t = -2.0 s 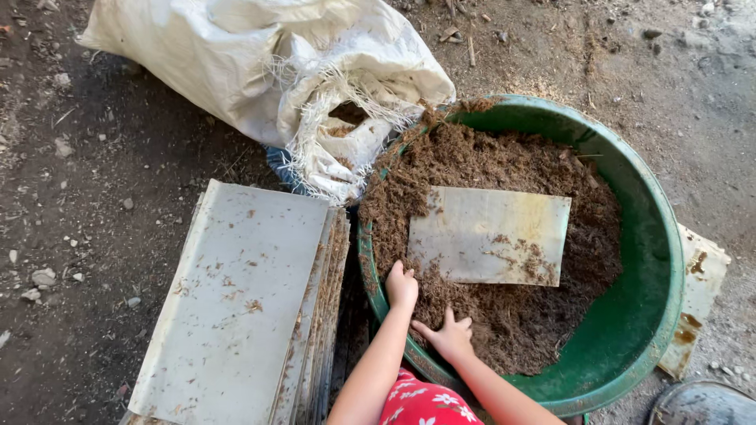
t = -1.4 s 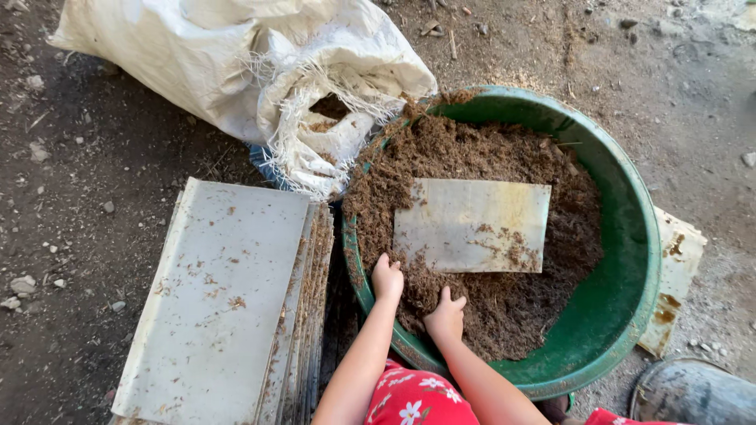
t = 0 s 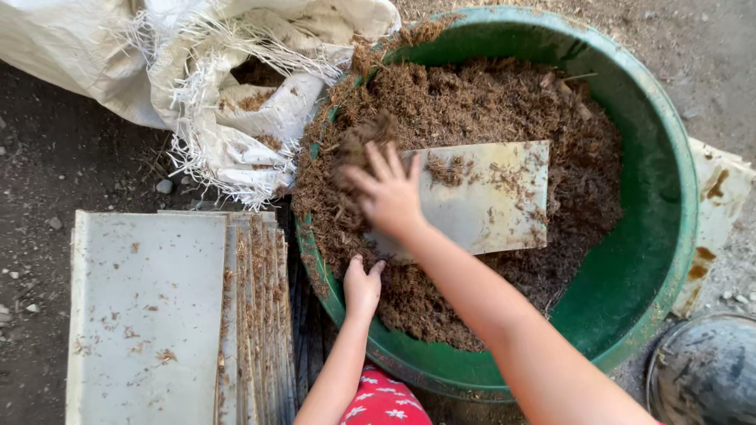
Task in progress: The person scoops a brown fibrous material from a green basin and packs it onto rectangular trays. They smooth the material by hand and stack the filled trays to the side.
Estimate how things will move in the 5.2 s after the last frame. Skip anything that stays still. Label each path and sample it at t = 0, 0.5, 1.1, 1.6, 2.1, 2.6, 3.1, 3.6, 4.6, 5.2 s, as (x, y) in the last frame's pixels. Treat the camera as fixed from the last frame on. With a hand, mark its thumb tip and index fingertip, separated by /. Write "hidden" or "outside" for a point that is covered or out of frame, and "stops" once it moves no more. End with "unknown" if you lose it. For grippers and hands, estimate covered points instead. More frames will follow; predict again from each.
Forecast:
translucent rectangular plastic sheet: (463, 198) (456, 199) (498, 132) (437, 165) (438, 162) (446, 190) (446, 190) (447, 190) (456, 196) (461, 201)
left hand: (382, 262)/(359, 254) (388, 202)/(362, 191) (399, 162)/(415, 154) (373, 218)/(343, 207) (396, 230)/(368, 216) (369, 223)/(369, 221) (370, 221)/(369, 221) (369, 223)/(357, 214) (370, 249)/(371, 240) (399, 254)/(395, 247)
right hand: (373, 193)/(359, 166) (520, 249)/(541, 223) (452, 310)/(482, 254) (457, 301)/(484, 254) (461, 306)/(472, 266) (470, 302)/(474, 261) (460, 311)/(477, 263) (474, 301)/(478, 262) (404, 219)/(405, 195) (502, 202)/(528, 186)

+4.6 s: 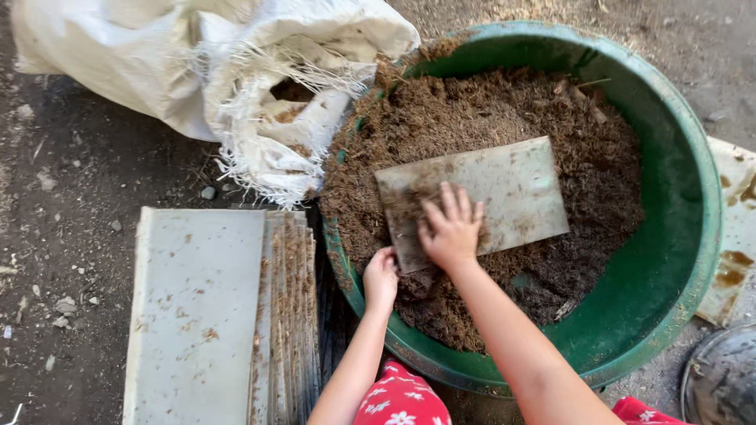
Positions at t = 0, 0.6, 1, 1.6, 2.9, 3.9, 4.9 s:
translucent rectangular plastic sheet: (475, 201) (481, 207) (488, 202) (489, 207) (495, 214) (452, 182) (457, 177)
left hand: (392, 253)/(393, 244) (420, 258)/(417, 252) (404, 262)/(397, 250) (417, 258)/(412, 247) (420, 265)/(417, 258) (399, 252)/(389, 252) (376, 259)/(389, 255)
right hand: (425, 224)/(426, 200) (522, 207)/(548, 191) (389, 222)/(381, 193) (433, 178)/(433, 150) (447, 188)/(463, 159) (479, 290)/(521, 262) (385, 256)/(376, 234)

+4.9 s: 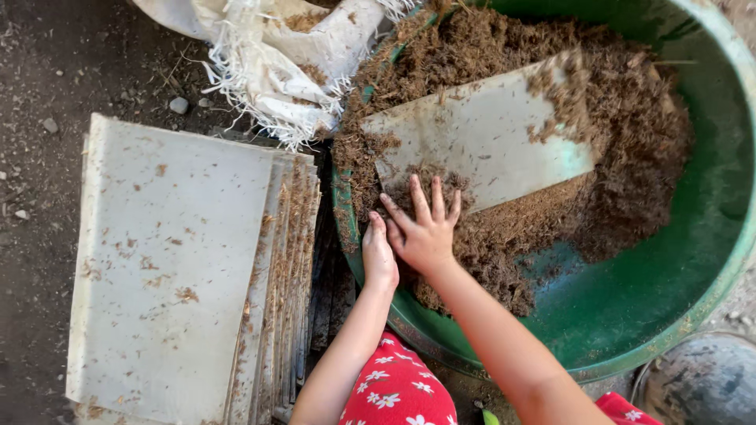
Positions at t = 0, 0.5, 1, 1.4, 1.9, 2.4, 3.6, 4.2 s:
translucent rectangular plastic sheet: (478, 138) (509, 138) (500, 141) (462, 171) (458, 168) (484, 165) (485, 164) (580, 56)
left hand: (373, 214)/(384, 211) (402, 218)/(408, 219) (421, 212)/(419, 209) (389, 230)/(376, 222) (387, 230)/(376, 227) (401, 226)/(392, 219) (409, 170)/(390, 154) outside
right hand: (390, 216)/(386, 189) (452, 195)/(448, 168) (463, 188)/(472, 163) (564, 115)/(593, 80) (562, 133)/(577, 103) (417, 198)/(445, 164) (549, 238)/(569, 212) (562, 230)/(568, 199)

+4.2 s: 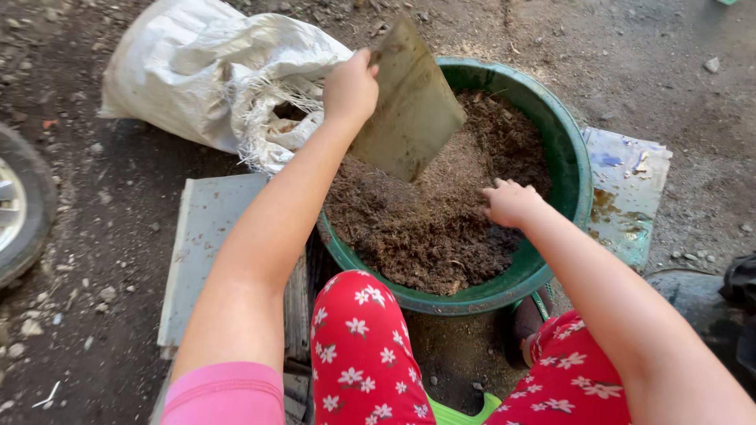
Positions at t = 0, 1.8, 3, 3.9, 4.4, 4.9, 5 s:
translucent rectangular plastic sheet: (408, 104) (222, 403) hidden hidden hidden (203, 379) (203, 379)
plastic sheet with brown stains: (621, 198) (621, 198) (621, 198) (612, 197) (625, 189) (673, 127) (655, 111)
left hand: (372, 70)/(368, 66) outside (344, 257)/(344, 239) (343, 258)/(340, 237) (348, 256)/(346, 236) (368, 242)/(367, 225) (371, 240)/(370, 224)

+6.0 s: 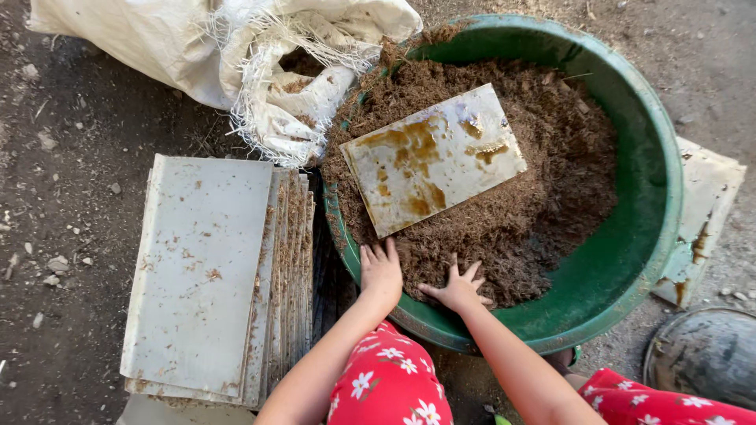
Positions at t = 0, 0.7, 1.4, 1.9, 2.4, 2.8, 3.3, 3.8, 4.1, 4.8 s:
plastic sheet with brown stains: (433, 159) (433, 159) (438, 163) (439, 167) (446, 160) (446, 167) (457, 166) (444, 180) stops
clump of brown fibrous material: (449, 274) (449, 287) (429, 171) (535, 145) (407, 219) (421, 188) (366, 163) (484, 112) (408, 124) (427, 199)
left hand: (398, 277)/(392, 239) (442, 300)/(423, 269) (368, 226)/(356, 215) (384, 232)/(367, 208) (374, 231)/(358, 212) (396, 236)/(370, 223) (397, 235)/(373, 224) (396, 235)/(377, 220) (389, 242)/(367, 229) (393, 244)/(369, 232)
right hand: (421, 286)/(457, 254) (444, 270)/(445, 266) (388, 203)/(409, 164) (496, 165)/(505, 148) (410, 225)/(402, 212) (416, 201)/(418, 189) (363, 173)/(360, 156) (473, 127)/(484, 108) (416, 144)/(414, 134) (434, 203)/(424, 198)

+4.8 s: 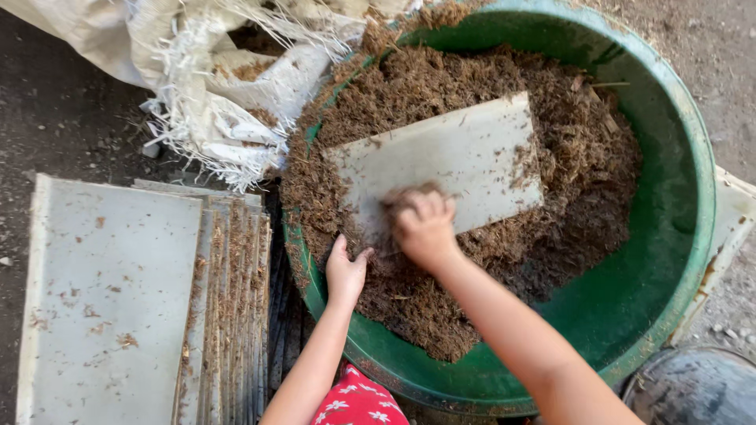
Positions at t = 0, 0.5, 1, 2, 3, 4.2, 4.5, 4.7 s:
plastic sheet with brown stains: (437, 171) (440, 170) (437, 175) (473, 166) (444, 177) (421, 202) (425, 202) (449, 208)
clump of brown fibrous material: (411, 205) (401, 187) (550, 170) hidden hidden hidden hidden hidden
left hand: (371, 250)/(344, 233) (372, 252)/(344, 233) (380, 250)/(355, 235) (354, 232)/(364, 226) (365, 198)/(354, 185) (314, 196)/(318, 170) (327, 191)/(321, 185) (360, 203)/(356, 195)
right hand: (419, 211)/(409, 204) (389, 191)/(394, 186) (540, 166)/(548, 167) (357, 234)/(357, 196) (512, 228)/(555, 218) (405, 317)/(438, 271) (430, 306)/(444, 268) (431, 305)/(444, 268)

